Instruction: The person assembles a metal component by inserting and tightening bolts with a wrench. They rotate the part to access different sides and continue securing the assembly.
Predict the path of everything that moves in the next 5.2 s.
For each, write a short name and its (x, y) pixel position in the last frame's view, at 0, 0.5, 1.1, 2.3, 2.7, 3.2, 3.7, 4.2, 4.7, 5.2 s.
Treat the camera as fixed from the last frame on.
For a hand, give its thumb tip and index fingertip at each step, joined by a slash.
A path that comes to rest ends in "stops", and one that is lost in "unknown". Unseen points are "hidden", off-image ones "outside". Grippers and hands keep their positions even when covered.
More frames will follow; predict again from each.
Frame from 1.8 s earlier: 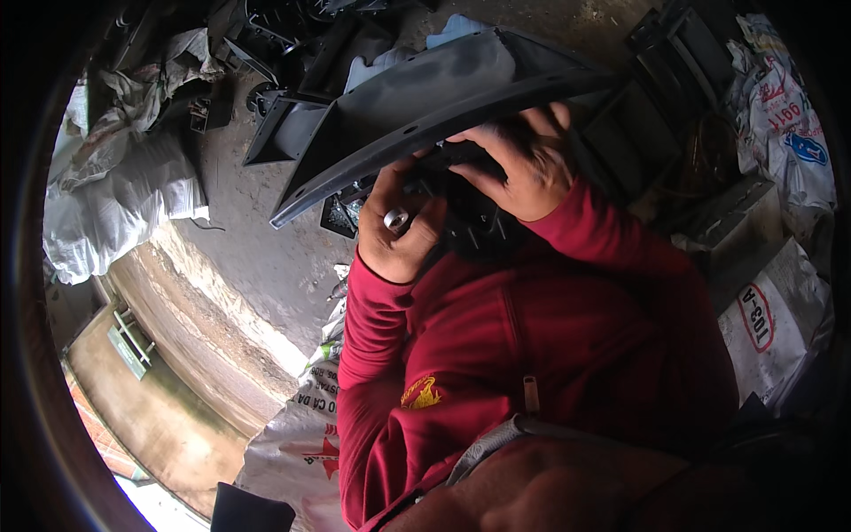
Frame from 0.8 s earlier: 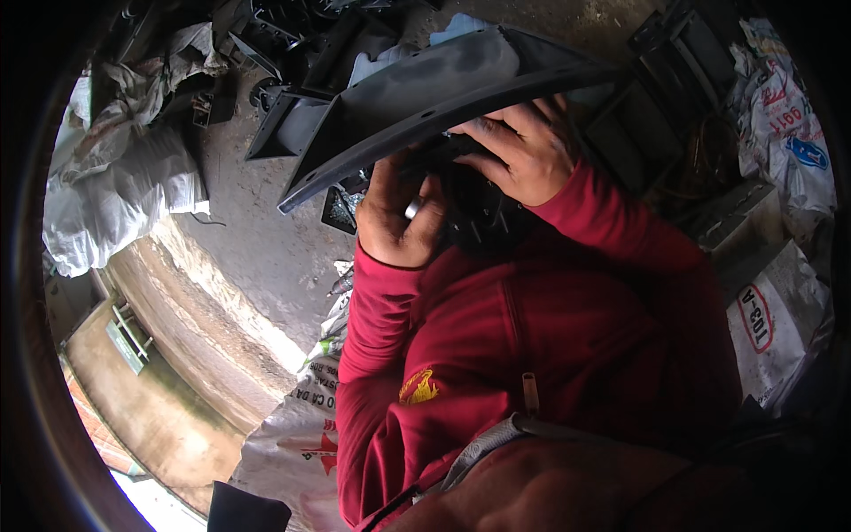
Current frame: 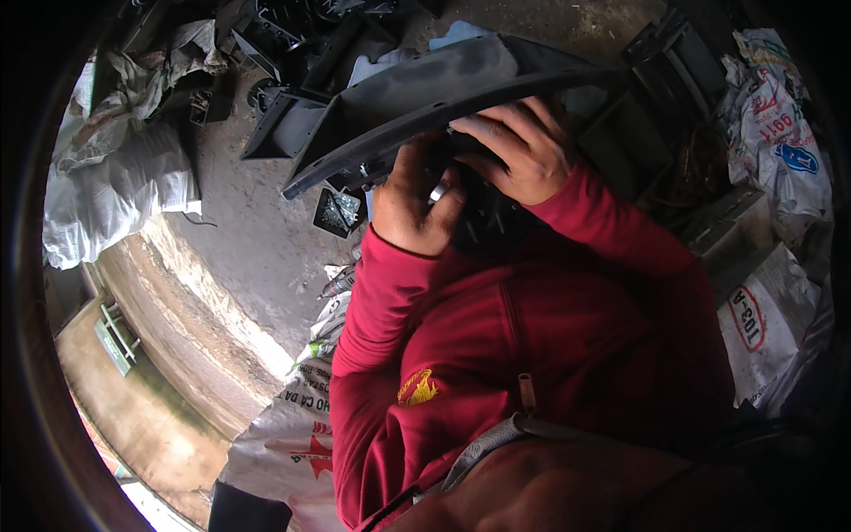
silver combination wrench: (439, 185) (429, 180) (418, 174) (355, 241) (367, 213) (378, 205) (391, 214) (355, 209) (366, 217) (410, 177)
left hand: (452, 175)/(437, 133) (433, 171)/(427, 141) (433, 165)/(426, 138) (374, 233)/(364, 189) (401, 169)/(394, 156) (409, 156)/(404, 136) (416, 159)/(407, 147) (354, 183)/(368, 167) (381, 180)/(388, 174) (419, 171)/(418, 142)
right hand: (471, 156)/(460, 126) (465, 156)/(448, 134) (462, 157)/(443, 124) (466, 156)/(470, 120) (457, 162)/(459, 132) (451, 163)/(456, 137) (448, 164)/(453, 138) (452, 166)/(452, 135) (454, 165)/(451, 134) (481, 153)/(463, 126)

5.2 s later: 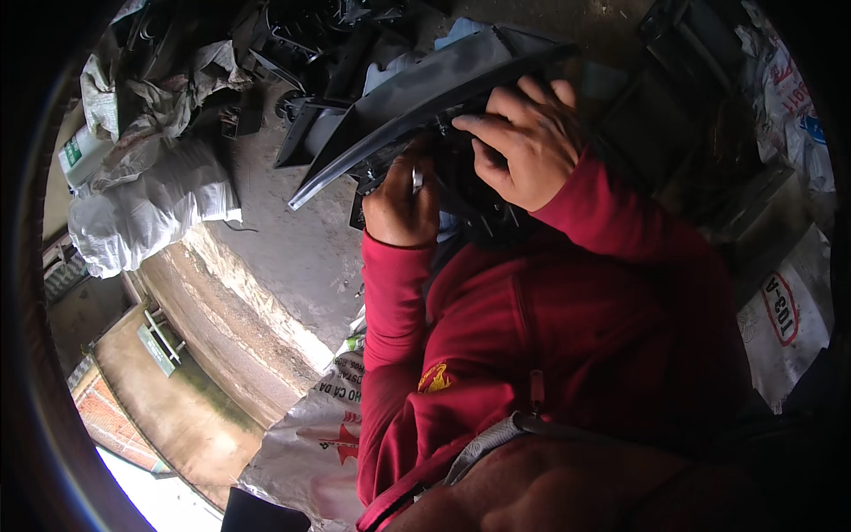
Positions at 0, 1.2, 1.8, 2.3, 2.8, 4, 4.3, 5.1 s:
dark metal housing assembly: (436, 114) (438, 112) (438, 112) (437, 114) (436, 115) (444, 144) (460, 131) (455, 128)
silver combination wrench: (419, 173) (441, 183) (450, 174) (445, 175) (439, 180) (337, 203) hidden hidden
left hand: (427, 167)/(424, 140) (447, 184)/(426, 134) (454, 180)/(428, 131) (445, 173)/(427, 134) (440, 175)/(424, 140) (342, 202)/(342, 206) (380, 169)/(378, 176) (392, 202)/(386, 206)
right hand: (484, 145)/(462, 120) (477, 168)/(447, 131) (477, 154)/(451, 129) (482, 150)/(452, 124) (485, 150)/(455, 129) (496, 182)/(476, 170) (521, 173)/(503, 162) (513, 163)/(497, 153)

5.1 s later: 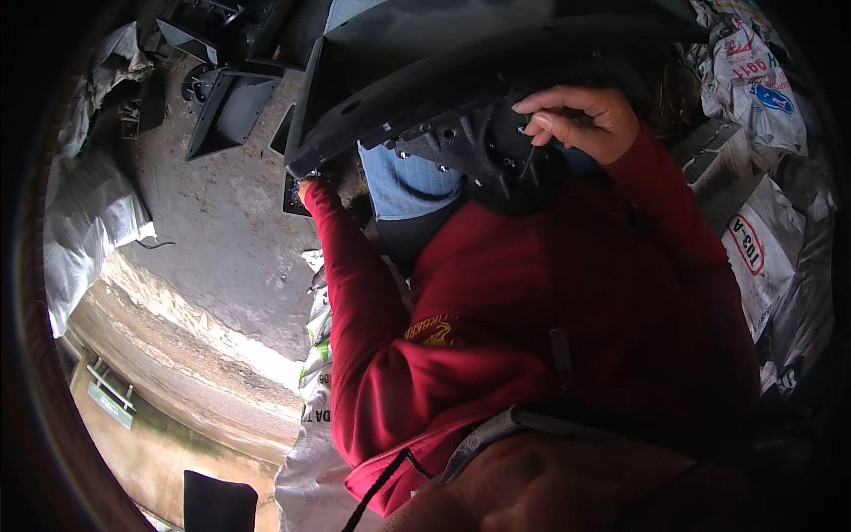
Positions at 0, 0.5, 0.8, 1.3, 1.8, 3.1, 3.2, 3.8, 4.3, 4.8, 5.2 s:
dark metal housing assembly: (465, 77) (487, 63) (479, 55) (488, 56) (476, 59) stops
silver combination wrench: hidden (262, 237) (446, 115) (466, 100) (437, 148) (471, 156) (465, 157) (477, 159) (474, 163) (470, 169) (434, 155)
left hand: (321, 180)/(315, 186) (299, 206)/(294, 197) (446, 95)/(447, 66) (461, 99)/(445, 71) (439, 121)/(440, 93) (476, 137)/(462, 93) (478, 140)/(462, 93) (471, 144)/(457, 90) (466, 145)/(456, 87) (459, 147)/(457, 92) (427, 153)/(429, 107)
right hand: (543, 121)/(520, 109) (563, 84)/(560, 64) (535, 95)/(531, 68) (517, 105)/(513, 84) (505, 118)/(497, 89) (504, 111)/(493, 82) (503, 111)/(493, 82) (501, 112)/(500, 81) (501, 112)/(502, 78) stops

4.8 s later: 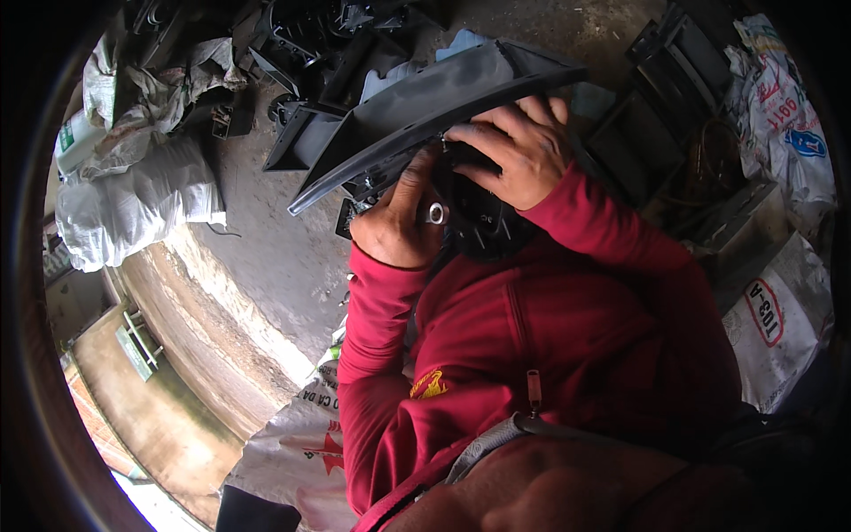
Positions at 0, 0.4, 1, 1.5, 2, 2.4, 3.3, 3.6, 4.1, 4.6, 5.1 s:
silver combination wrench: (436, 206) (407, 193) (389, 223) (432, 222) (376, 205) (427, 216) (461, 183) (374, 224) (381, 197) (447, 206) (396, 228)
left hand: (432, 189)/(427, 147) (403, 191)/(404, 158) (410, 199)/(400, 175) (448, 177)/(442, 160) (388, 182)/(398, 172) (433, 172)/(432, 157) (447, 156)/(440, 139) (387, 188)/(399, 175) (399, 169)/(405, 159) (445, 168)/(438, 149) (415, 178)/(411, 168)
right hand: (467, 165)/(457, 134) (467, 166)/(455, 130) (484, 178)/(504, 127) (456, 165)/(456, 121) (452, 165)/(452, 120) (452, 167)/(447, 123) (456, 166)/(451, 118) (453, 169)/(444, 121) (455, 165)/(444, 122) (456, 167)/(446, 126) (454, 167)/(454, 133)

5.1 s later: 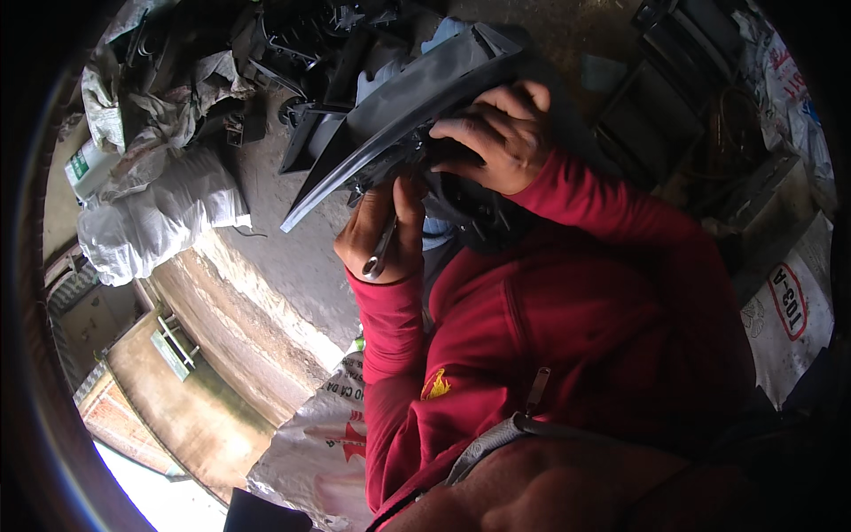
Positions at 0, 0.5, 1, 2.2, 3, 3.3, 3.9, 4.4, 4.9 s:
dark metal housing assembly: (415, 117) (411, 112) (416, 114) (410, 115) (408, 114) (414, 116) (433, 105) (425, 105) (412, 124)
silver combination wrench: (388, 230) (365, 211) (419, 201) (373, 206) (371, 208) (401, 219) (365, 219) (359, 207) (462, 194)
left hand: (402, 180)/(397, 170) (360, 186)/(381, 168) (421, 161)/(422, 151) (370, 178)/(392, 157) (365, 180)/(394, 166) (415, 165)/(407, 146) (367, 181)/(381, 162) (369, 166)/(391, 153) (443, 155)/(426, 144)

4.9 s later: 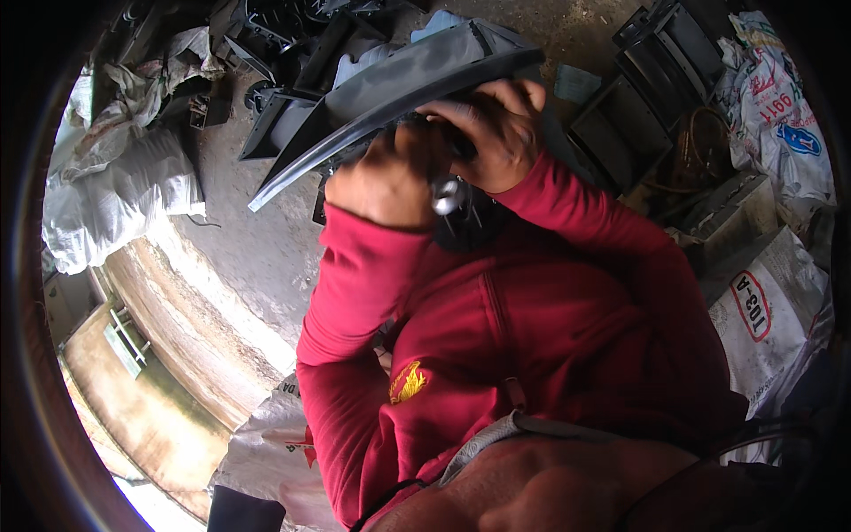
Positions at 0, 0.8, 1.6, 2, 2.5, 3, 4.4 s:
silver combination wrench: (443, 186) (452, 162) (419, 175) (363, 201) (359, 192) (437, 189) (339, 209)
left hand: (428, 144)/(412, 130) (422, 129)/(407, 121) (416, 124)/(407, 115) (379, 155)/(385, 153) (387, 145)/(390, 139) (423, 140)/(411, 124) (360, 151)/(374, 142)
right hand: (431, 147)/(420, 108) (436, 144)/(428, 104) (444, 137)/(440, 96) (436, 144)/(433, 104) (432, 145)/(438, 105) (432, 147)/(426, 109) (431, 148)/(449, 125)

